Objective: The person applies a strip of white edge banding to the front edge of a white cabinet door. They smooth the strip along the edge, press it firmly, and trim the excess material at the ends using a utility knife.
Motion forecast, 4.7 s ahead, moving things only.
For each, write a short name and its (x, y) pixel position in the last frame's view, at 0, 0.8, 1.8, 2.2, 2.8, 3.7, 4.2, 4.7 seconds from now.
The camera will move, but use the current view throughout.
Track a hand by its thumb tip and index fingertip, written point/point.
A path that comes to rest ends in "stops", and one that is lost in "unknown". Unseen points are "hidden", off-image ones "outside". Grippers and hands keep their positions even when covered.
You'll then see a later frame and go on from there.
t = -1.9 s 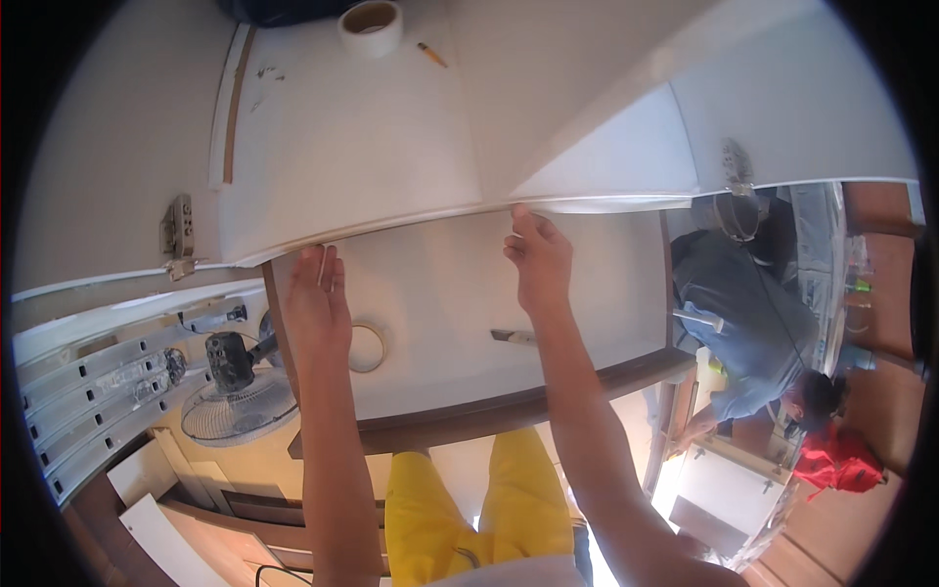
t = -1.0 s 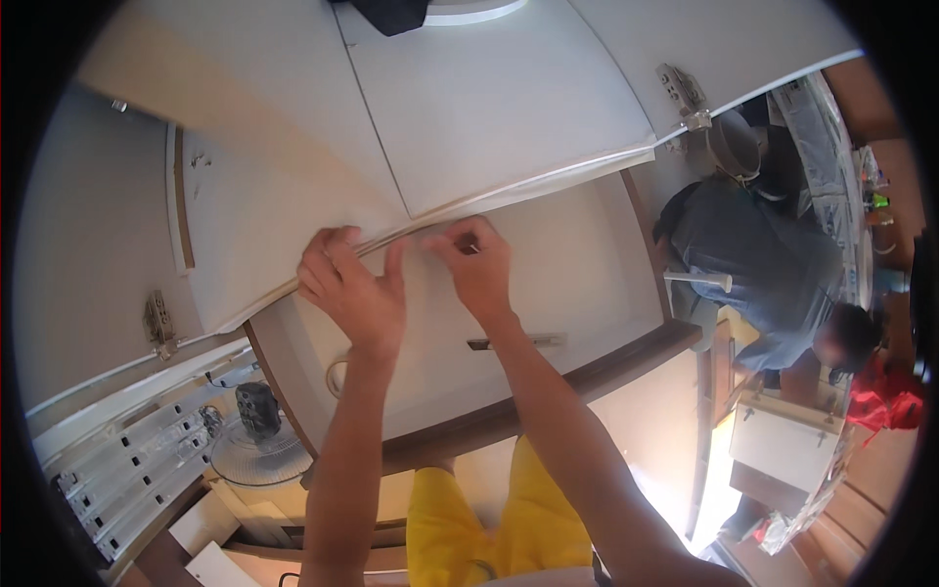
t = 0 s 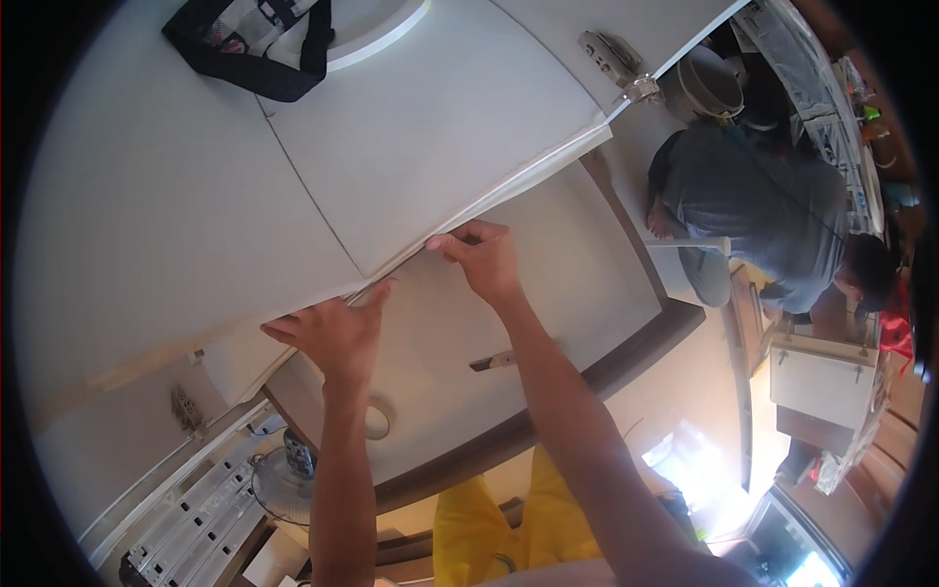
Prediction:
white edge banding strip: (403, 258) (409, 256) (398, 242) (406, 231) (393, 239) (379, 248) (399, 250) (394, 249)
left hand: (391, 282)/(300, 257) (397, 272)/(301, 245) (389, 270)/(293, 243) (384, 272)/(288, 250) (382, 270)/(291, 253) (369, 303)/(330, 266) (348, 331)/(349, 318) (382, 275)/(382, 277)
right hand: (432, 237)/(446, 249) (470, 209)/(477, 213) (546, 164)/(519, 154) (562, 168)/(575, 157) (564, 156)/(577, 148) (423, 258)/(401, 249) (413, 244)/(414, 231) (501, 254)/(508, 229)

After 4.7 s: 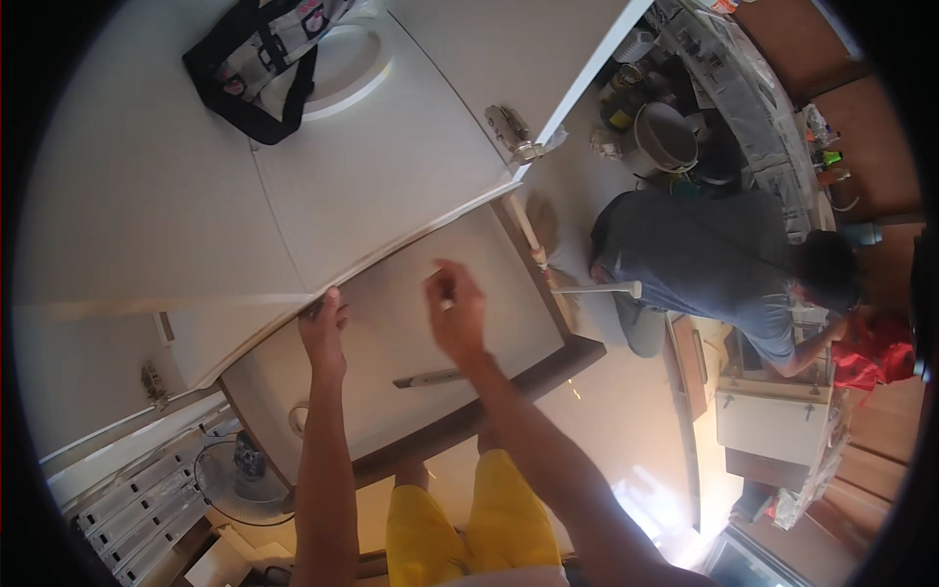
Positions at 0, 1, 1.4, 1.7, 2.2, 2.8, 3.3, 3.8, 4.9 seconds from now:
utility knife: (433, 379) (433, 379) (433, 379) (434, 382) (405, 380) (275, 417) (204, 377) stops
white edge banding strip: (352, 273) (368, 267) (344, 282) (344, 282) (384, 261) (385, 259) (381, 255) (405, 235) (410, 226)
left hand: (333, 290)/(334, 294) (479, 205)/(480, 184) (414, 324)/(409, 320) (264, 410)/(265, 407) (217, 379)/(214, 372) (215, 375)/(219, 372) (217, 373)/(223, 368) stops
right hand: (428, 284)/(436, 264) (509, 195)/(519, 188) (488, 247)/(506, 234) (455, 390)/(446, 365) (419, 389)/(417, 378) (288, 425)/(274, 413) (208, 367)/(206, 363) stops

